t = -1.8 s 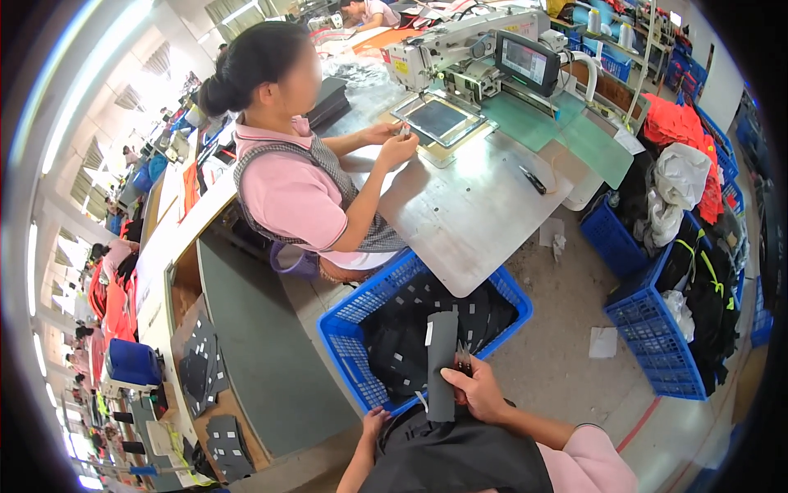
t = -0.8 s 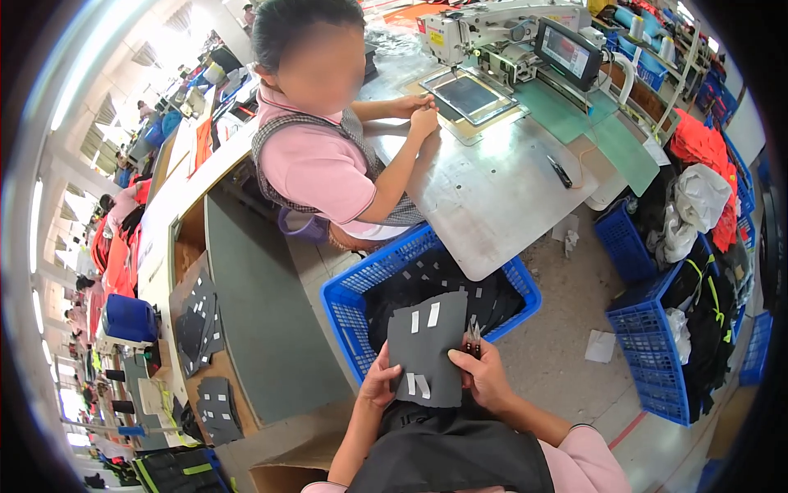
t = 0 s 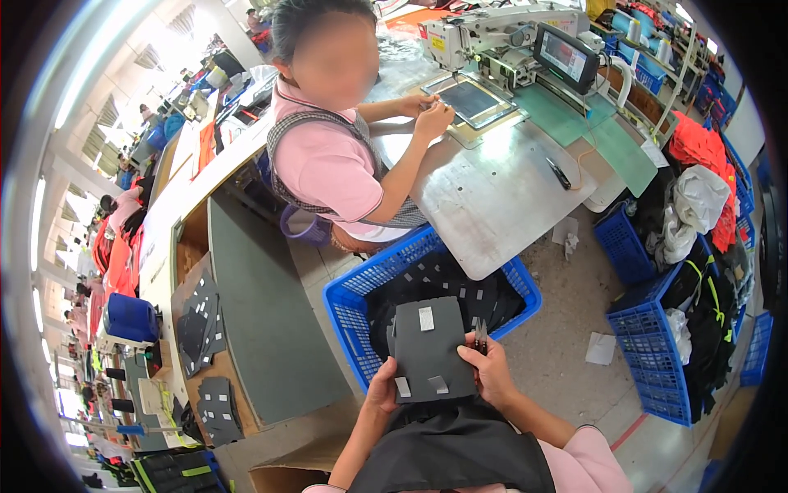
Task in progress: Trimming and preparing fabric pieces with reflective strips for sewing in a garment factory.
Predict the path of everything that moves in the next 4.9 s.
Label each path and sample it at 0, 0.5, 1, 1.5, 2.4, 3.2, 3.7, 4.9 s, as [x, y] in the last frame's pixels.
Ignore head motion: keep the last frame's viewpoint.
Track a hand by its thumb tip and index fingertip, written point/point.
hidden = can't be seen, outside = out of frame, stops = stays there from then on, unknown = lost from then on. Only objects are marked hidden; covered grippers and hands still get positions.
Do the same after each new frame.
black thread snips with orange cord: [481, 339] [489, 334] [487, 332] [483, 331] [477, 328] [498, 319] [454, 363] [418, 370]
dark gray fabric piece with reflective strips: [431, 349] [435, 346] [435, 343] [433, 340] [426, 340] [422, 325] [408, 329] [401, 326]
left hand: [386, 354]/[411, 350] [405, 377]/[417, 351] [413, 370]/[415, 348] [412, 366]/[415, 346] [411, 358]/[415, 351] [413, 345]/[419, 337] [403, 352]/[411, 342] [406, 349]/[401, 350]

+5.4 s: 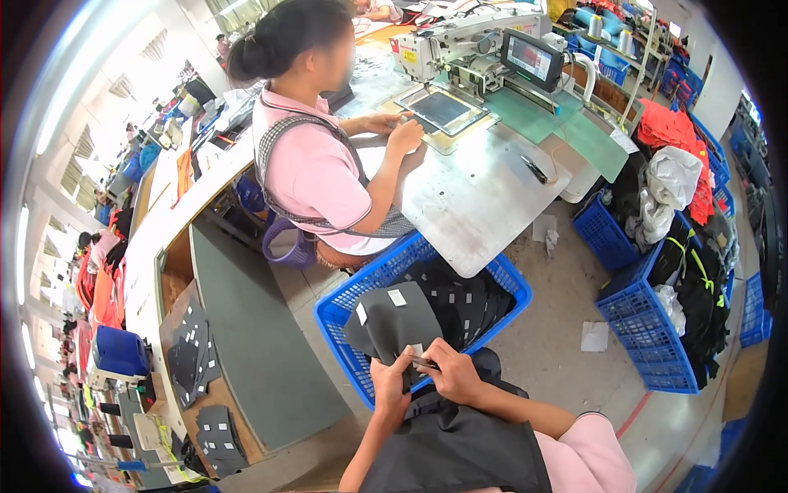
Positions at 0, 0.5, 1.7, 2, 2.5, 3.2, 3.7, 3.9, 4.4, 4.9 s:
black thread snips with orange cord: [424, 362] [426, 361] [433, 364] [437, 365] [446, 366] [434, 364] [430, 365] [431, 375] stops
dark gray fabric piece with reflective strips: [394, 324] [402, 325] [411, 322] [408, 320] [402, 314] [380, 337] [375, 339] [379, 341] [383, 334] [397, 331]
left hand: [410, 349]/[397, 338] [418, 348]/[406, 340] [428, 347]/[414, 337] [423, 344]/[408, 332] [421, 337]/[407, 323] [401, 352]/[387, 340] [398, 355]/[381, 340] [402, 358]/[386, 343] [405, 356]/[389, 340] [415, 358]/[399, 344]
right hand: [425, 369]/[428, 361] [433, 364]/[431, 355] [442, 366]/[442, 358] [439, 373]/[441, 362] [442, 377]/[444, 368] [437, 369]/[434, 358] [438, 370]/[432, 359] [441, 378]/[434, 367] [443, 368]/[435, 359] [445, 377]/[442, 365]

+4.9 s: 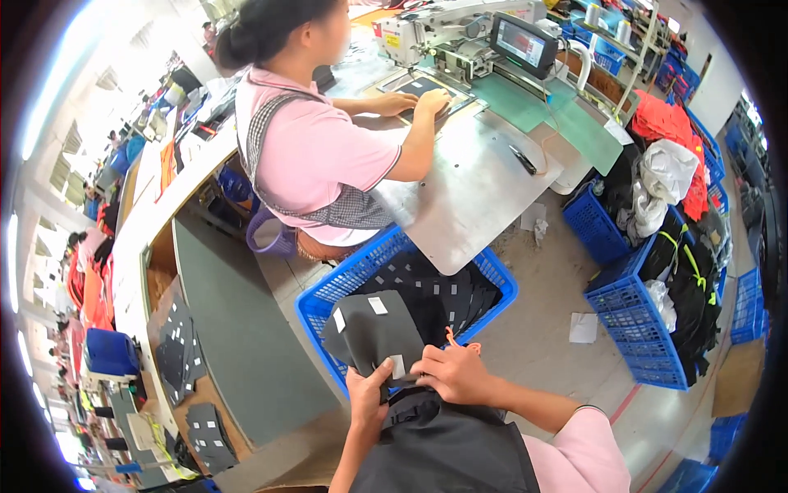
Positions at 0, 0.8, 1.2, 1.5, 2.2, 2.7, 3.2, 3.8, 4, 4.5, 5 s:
black thread snips with orange cord: [411, 377] [462, 334] [436, 368] [416, 387] [400, 352] [402, 378] [388, 383] [350, 403] [319, 399] [229, 379] [202, 400]
dark gray fabric piece with reflective strips: [373, 334] [385, 337] [372, 340] [371, 350] [381, 396] [372, 402] [372, 403] [350, 421] [312, 423] [230, 418] [207, 421]
left hand: [392, 362]/[376, 347] [385, 373]/[371, 347] [388, 362]/[373, 342] [388, 373]/[373, 351] [370, 408]/[355, 354] [361, 380]/[354, 371] [362, 383]/[359, 367] [334, 405]/[341, 390] [293, 401]/[308, 391] [220, 409]/[233, 401] [199, 412]/[204, 403]
right hand: [423, 383]/[419, 372] [440, 346]/[437, 341] [429, 376]/[428, 359] [425, 392]/[419, 379] [388, 364]/[402, 356] [403, 386]/[393, 369] [394, 388]/[382, 374] [358, 402]/[347, 392] [323, 403]/[311, 392] [230, 387]/[227, 378] [208, 399]/[196, 395]

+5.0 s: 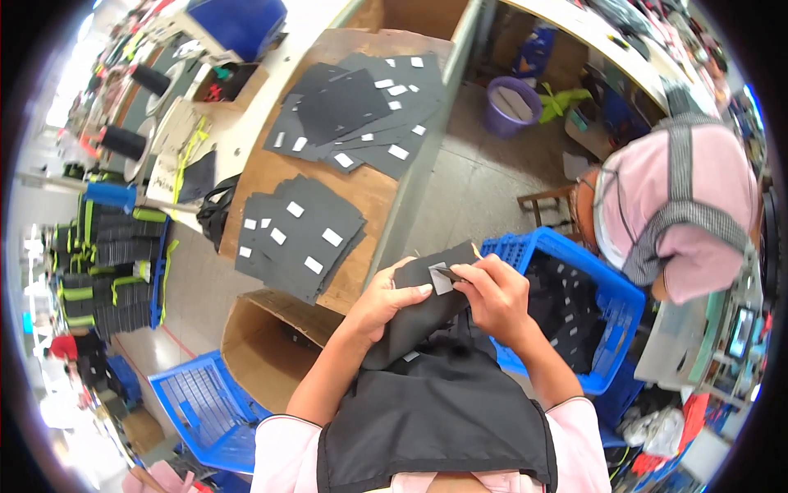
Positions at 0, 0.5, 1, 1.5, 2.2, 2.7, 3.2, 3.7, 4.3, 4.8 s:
black thread snips with orange cord: [454, 276] [433, 232] [404, 200] [347, 205] [359, 184] [362, 179] [375, 197] [407, 206] [400, 113] [391, 124]
dark gray fabric piece with reflective strips: [422, 304] [281, 375] hidden hidden hidden hidden hidden hidden hidden hidden
stack of gray fabric pieces with reflective strips: [297, 237] [297, 237] [297, 237] [293, 234] [306, 223] [306, 210] [267, 355] hidden hidden hidden
dark gray fabric piece with reflective strips: [342, 106] [342, 106] [342, 106] [342, 106] [342, 106] [342, 106] [342, 106] [342, 106] [353, 115] [346, 130]
left hand: [432, 288]/[435, 268] [265, 367]/[244, 364] [281, 315]/[267, 320] [291, 258]/[264, 269] [306, 245]/[285, 240] [296, 233]/[282, 230] [282, 376]/[281, 373] [292, 348]/[273, 359] [358, 143]/[334, 128] [334, 155]/[330, 149]
right hand: [464, 283]/[461, 268] [420, 242]/[421, 232] [392, 209]/[389, 215] [347, 220]/[342, 191] [356, 202]/[354, 183] [359, 194]/[356, 177] [367, 206]/[363, 198] [392, 212]/[391, 219] [393, 117]/[399, 108] [385, 131]/[393, 113]

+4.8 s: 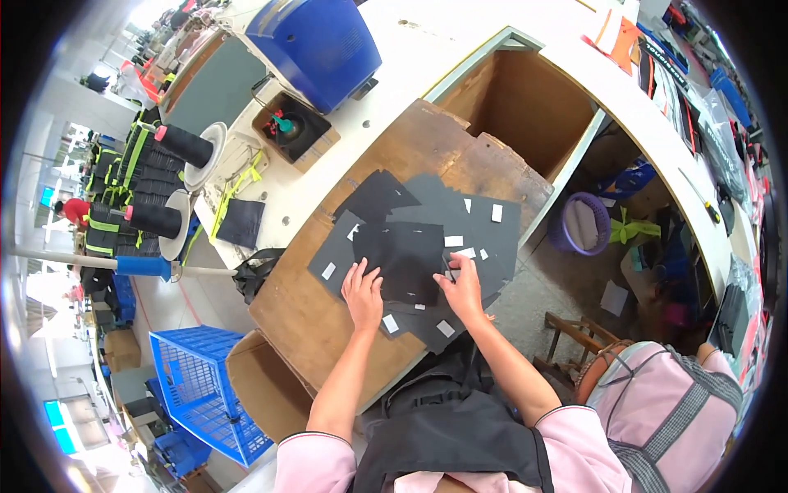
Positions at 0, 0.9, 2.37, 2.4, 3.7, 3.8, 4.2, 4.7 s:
black thread snips with orange cord: [447, 270] [372, 420] [418, 390] [413, 387] [422, 394] [425, 383] [385, 404] [386, 403]
dark gray fabric piece with reflective strips: [399, 261] [362, 383] [384, 421] [382, 421] [365, 389] [360, 401] [362, 421] [361, 418]
left hand: [379, 280]/[377, 269] [351, 371]/[356, 359] [369, 389]/[385, 379] [373, 395]/[387, 381] [348, 375]/[351, 363] [354, 375]/[358, 371] [357, 386]/[365, 395] [357, 387]/[366, 396]
right hand: [437, 277]/[454, 257] [372, 415]/[355, 403] [402, 400]/[408, 394] [398, 399]/[404, 393] [407, 398]/[412, 403] [419, 385]/[428, 377] [393, 408]/[387, 399] [395, 409]/[390, 403]

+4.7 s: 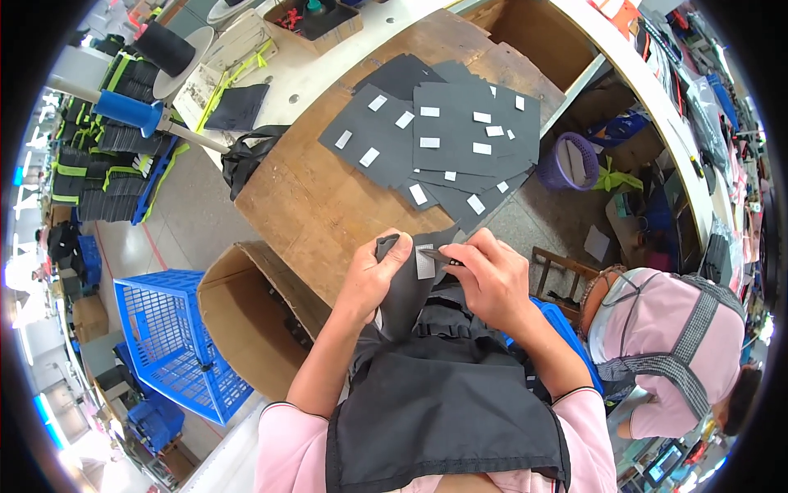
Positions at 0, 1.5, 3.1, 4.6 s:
left hand: [407, 234]/[411, 255] [422, 263]/[427, 249] [411, 261]/[411, 249] [406, 261]/[404, 245]

